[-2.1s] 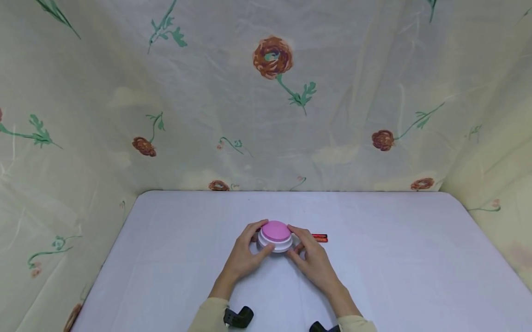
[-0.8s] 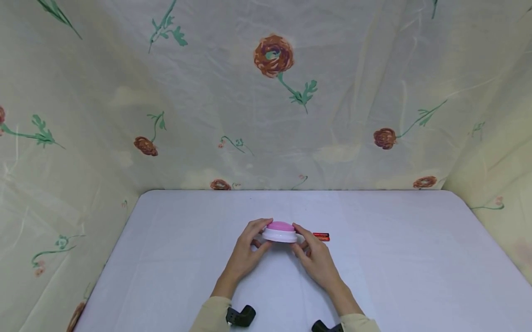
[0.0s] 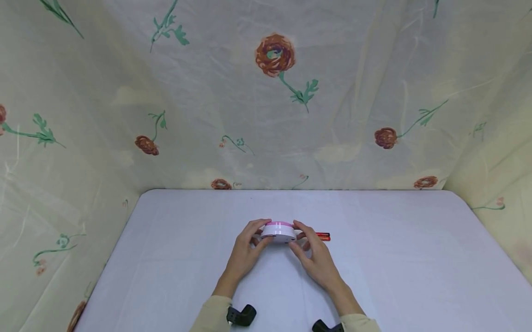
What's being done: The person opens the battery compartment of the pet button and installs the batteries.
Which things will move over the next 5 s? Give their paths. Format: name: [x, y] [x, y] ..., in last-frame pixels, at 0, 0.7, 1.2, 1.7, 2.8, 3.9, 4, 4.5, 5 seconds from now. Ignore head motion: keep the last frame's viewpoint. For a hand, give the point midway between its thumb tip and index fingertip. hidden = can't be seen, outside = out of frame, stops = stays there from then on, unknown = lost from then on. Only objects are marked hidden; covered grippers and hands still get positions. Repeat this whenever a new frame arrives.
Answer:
left hand: [282, 225] [280, 224] [282, 228] [282, 228] [282, 227] [287, 234] stops

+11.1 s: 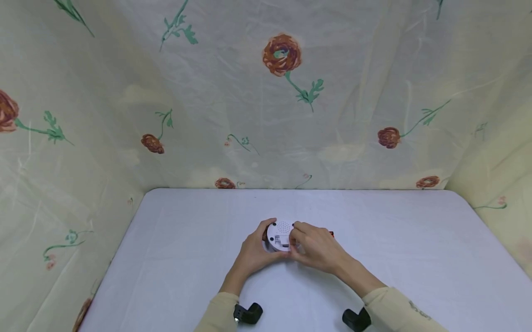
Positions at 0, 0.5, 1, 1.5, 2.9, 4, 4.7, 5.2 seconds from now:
white battery cover: [287, 239] [290, 241] [293, 244] [297, 248] [301, 266] stops
right hand: [302, 241] [305, 242] [309, 246] [313, 249] [316, 267] [314, 263] [343, 221] [340, 224]

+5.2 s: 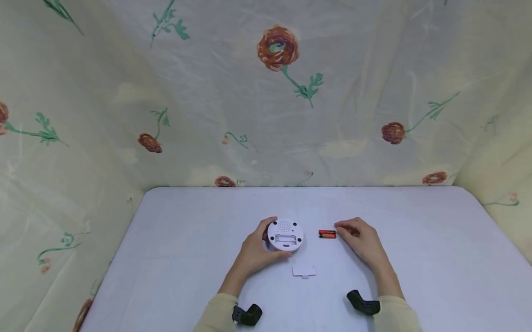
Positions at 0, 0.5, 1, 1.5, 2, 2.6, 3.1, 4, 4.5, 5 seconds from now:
red and black battery: [327, 231] [327, 231] [332, 228] [334, 224] [330, 223] [320, 225] [312, 229] [302, 235] [298, 237] [291, 238]
right hand: [342, 223] [339, 225] [344, 221] [346, 218] [342, 217] [333, 219] [325, 222] [314, 226] [311, 229] [306, 232]

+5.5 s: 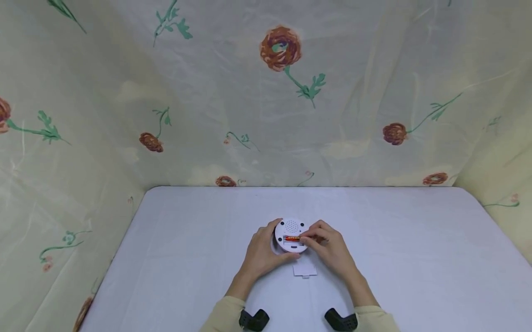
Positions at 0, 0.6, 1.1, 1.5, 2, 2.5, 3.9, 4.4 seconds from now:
right hand: [308, 234] [307, 234] [307, 234] [307, 234] [306, 234] [305, 235] [331, 231] [332, 231]

